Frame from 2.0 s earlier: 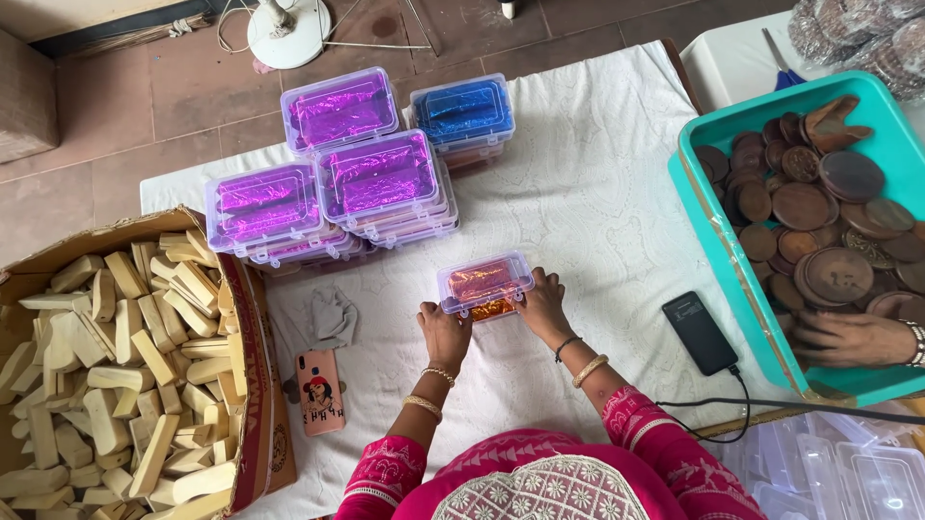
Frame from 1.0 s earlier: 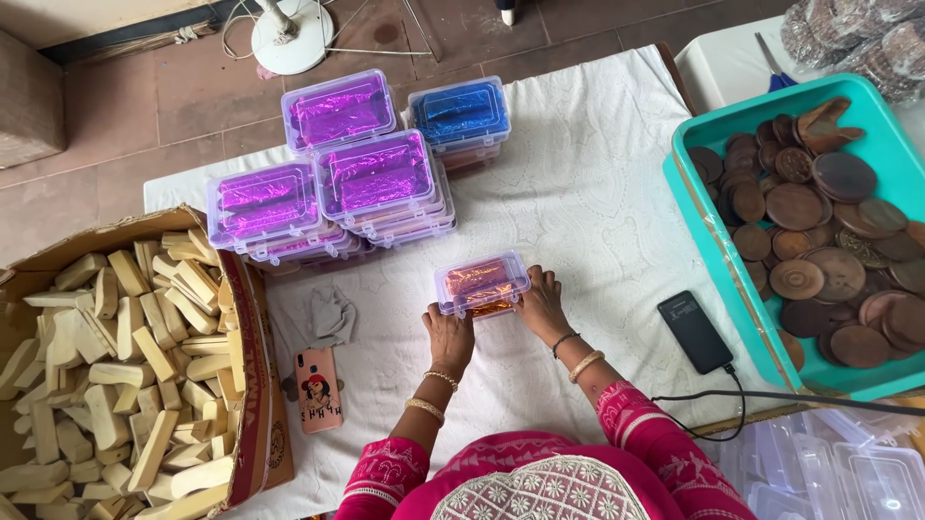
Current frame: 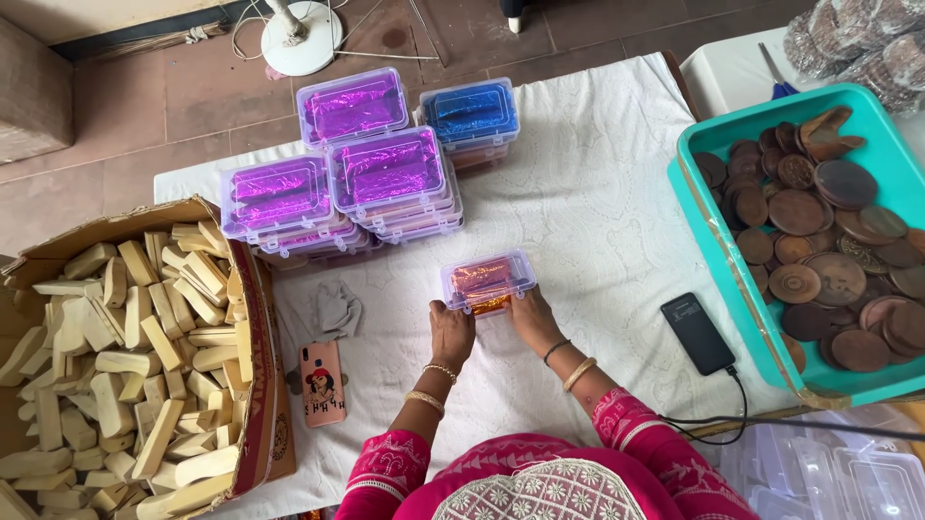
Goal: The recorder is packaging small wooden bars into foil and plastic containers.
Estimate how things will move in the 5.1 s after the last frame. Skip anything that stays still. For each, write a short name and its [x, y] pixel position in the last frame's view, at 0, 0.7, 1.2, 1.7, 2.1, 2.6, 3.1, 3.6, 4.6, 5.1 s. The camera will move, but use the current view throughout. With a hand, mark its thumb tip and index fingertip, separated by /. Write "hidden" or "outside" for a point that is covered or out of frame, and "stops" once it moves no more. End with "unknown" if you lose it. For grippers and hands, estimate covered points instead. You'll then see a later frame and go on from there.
clear plastic container with orange foil packs: [487, 282] [489, 283] [491, 284] [489, 285] [489, 286] [491, 287] [490, 287] [488, 287] [438, 317] [262, 213]
left hand: [473, 311]/[466, 306] [472, 315]/[465, 303] [466, 312]/[462, 311] [466, 316]/[456, 307] [465, 319]/[456, 307] [462, 324]/[446, 306] [463, 336]/[468, 314] [468, 326]/[445, 303] [393, 345]/[390, 331] [207, 262]/[200, 250]
right hand: [505, 304]/[510, 274] [503, 303]/[510, 274] [517, 301]/[515, 278] [514, 304]/[509, 275] [515, 306]/[509, 279] [527, 304]/[528, 288] [531, 299]/[535, 289] [524, 304]/[530, 285] [535, 334]/[529, 324] [531, 350]/[530, 331]

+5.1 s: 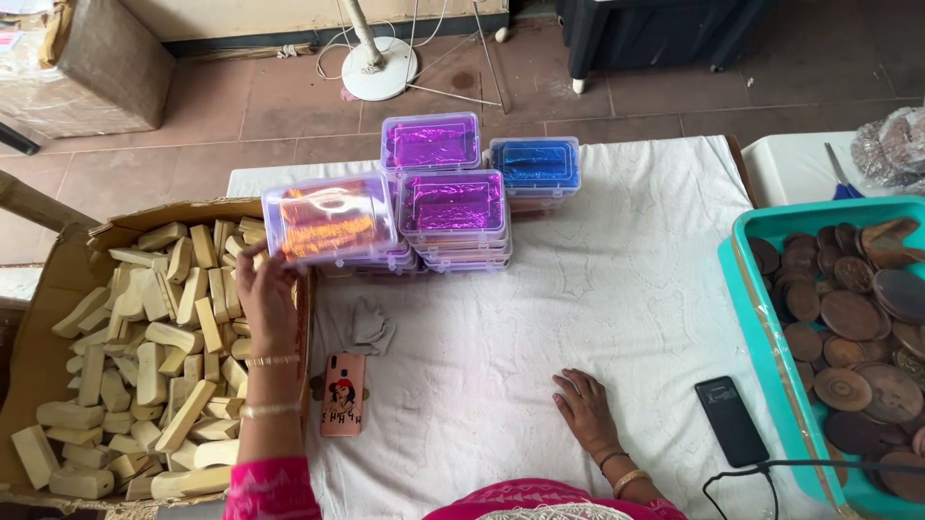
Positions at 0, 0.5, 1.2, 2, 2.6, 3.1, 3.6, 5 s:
clear plastic container with orange foil packs: [330, 218] [334, 204] [316, 205] stops
small grey-white wiping cloth: [369, 328] [369, 328] [369, 328] [494, 399] [555, 429] [547, 423] [554, 419] [541, 418]
small wooden bar: hidden hidden hidden hidden hidden [264, 320] [282, 357] [518, 410]
left hand: [274, 254]/[271, 242] [291, 223]/[286, 221] [389, 364]/[384, 350] [488, 410]/[490, 405] [278, 345]/[276, 334] [287, 280]/[274, 290] [254, 351]/[256, 346] [505, 407]/[516, 384]
right hand: [555, 396]/[556, 377] [555, 398]/[556, 379] [553, 394]/[555, 375] [531, 390]/[525, 369] [552, 408]/[552, 400] [544, 408]/[549, 400] [552, 398]/[555, 391] [527, 432]/[527, 415]

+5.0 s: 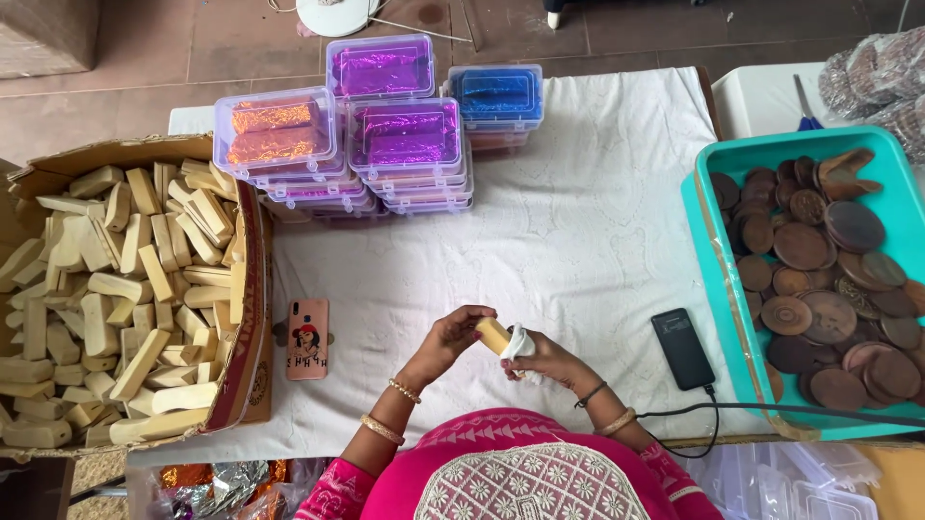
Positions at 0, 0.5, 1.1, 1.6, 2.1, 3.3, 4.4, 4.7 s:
small grey-white wiping cloth: [519, 348] [527, 342] [547, 352] [543, 359] [539, 365] [544, 357] [513, 351] [514, 343]
small wooden bar: [496, 338] [501, 338] [479, 280] [468, 269] stops
small wooden bar: hidden hidden hidden hidden hidden [254, 213] [493, 346] [501, 327]
left hand: [482, 336]/[494, 314] [486, 338]/[494, 315] [461, 284]/[461, 273] [434, 295]/[430, 274] [216, 302]/[213, 296] [265, 230]/[250, 218] [483, 327]/[485, 320] [504, 329]/[507, 314]
right hand: [505, 361]/[505, 347] [513, 351]/[507, 344] [538, 357]/[540, 352] [531, 374]/[542, 345] [533, 369]/[540, 347] [539, 363]/[545, 344] [513, 331]/[486, 338] [514, 328]/[500, 343]

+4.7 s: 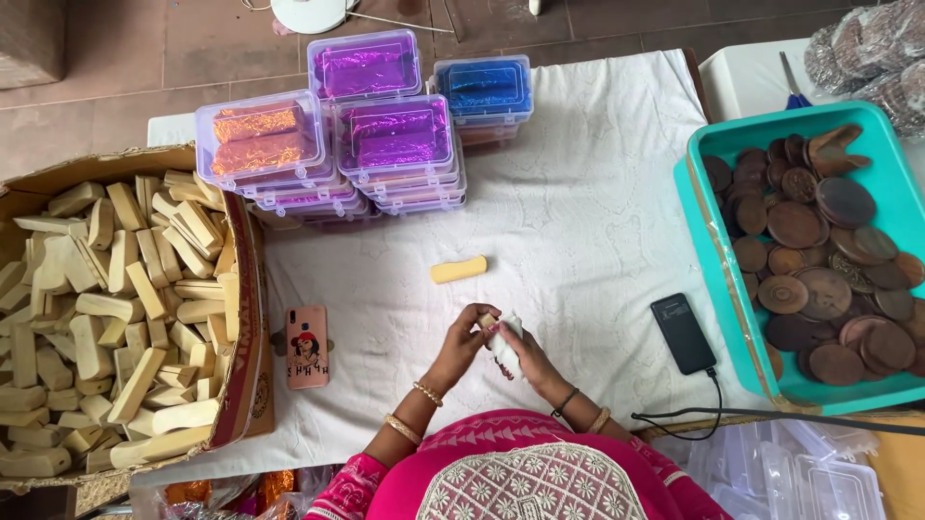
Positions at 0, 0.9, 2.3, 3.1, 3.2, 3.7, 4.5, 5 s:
small grey-white wiping cloth: [506, 341] [518, 336] [536, 349] [539, 350] [539, 335] [515, 284] [478, 325] [518, 325]
small wooden bar: [458, 269] [458, 269] [461, 272] [472, 290] [474, 296] [483, 312] [511, 298] [513, 303]
small wooden bar: [491, 326] [498, 333] [472, 299] [477, 301] [479, 306] [486, 324] [526, 302] [525, 310]
left hand: [495, 328]/[496, 313] [510, 358]/[496, 318] [452, 281]/[446, 263] [461, 320]/[461, 290] [464, 325]/[463, 296] [476, 340]/[475, 310] [484, 335]/[486, 331] [509, 336]/[504, 318]
right hand: [505, 326]/[492, 341] [510, 324]/[506, 329] [524, 339]/[541, 329] [530, 335]/[536, 331] [543, 323]/[547, 315] [497, 315]/[497, 284] [493, 327]/[488, 313] [525, 304]/[512, 299]

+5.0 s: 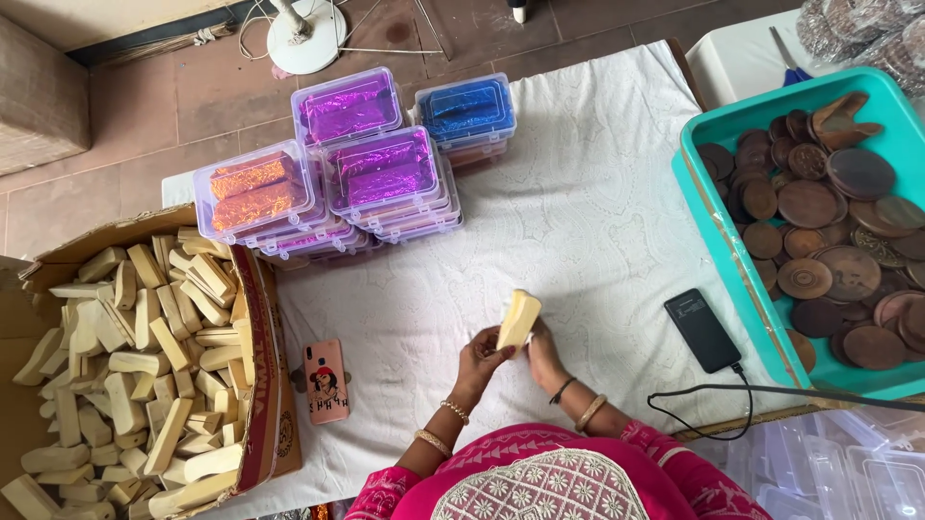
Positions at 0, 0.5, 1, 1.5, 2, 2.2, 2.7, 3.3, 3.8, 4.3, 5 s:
small grey-white wiping cloth: [526, 337] [502, 359] [519, 357] [519, 357] [457, 375] [333, 323] [271, 322] stops
small wooden bar: [512, 318] [494, 278] [484, 281] [457, 276] stops
small wooden bar: [525, 324] [498, 291] [487, 293] [461, 290] stops
left hand: [513, 350]/[509, 332] [484, 307]/[478, 277] [474, 314]/[464, 273] [472, 313]/[453, 279] [458, 371]/[456, 361] [343, 343]/[321, 329] [345, 455]/[340, 448] outside [259, 510]/[244, 514] [275, 500]/[257, 502] [272, 499]/[270, 491]
right hand: [530, 315]/[518, 311] [504, 371]/[512, 378] [524, 359]/[520, 366] [526, 358]/[524, 367] [520, 359]/[507, 368] [514, 363]/[507, 368] [522, 401]/[516, 384] [522, 397]/[516, 383] [529, 395]/[523, 381] stops

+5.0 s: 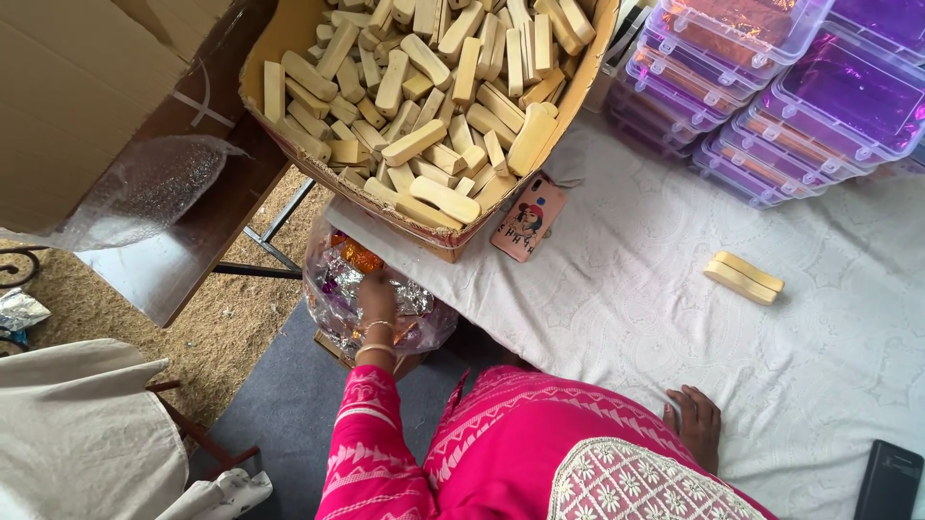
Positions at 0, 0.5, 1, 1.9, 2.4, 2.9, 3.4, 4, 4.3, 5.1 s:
purple and silver foil sheet: [330, 286] [330, 286] [330, 286] [333, 280] [333, 277] [339, 280] [315, 268] [532, 331] [579, 361] [723, 385]
left hand: [386, 279]/[388, 272] [359, 298]/[357, 294] [344, 286]/[316, 283] [326, 272]/[336, 274] [329, 276]/[327, 282] [315, 281]/[310, 271] [279, 282]/[294, 274] [513, 309]/[521, 312] [530, 318]/[540, 319] [414, 318]/[380, 287]
right hand: [666, 405]/[671, 392] [665, 402]/[671, 388] [670, 402]/[675, 389] [665, 400]/[670, 387] [664, 398]/[669, 386] [664, 401]/[669, 388] [665, 400]/[671, 388] [619, 365]/[647, 327] [602, 365]/[600, 355] [720, 414]/[716, 408]

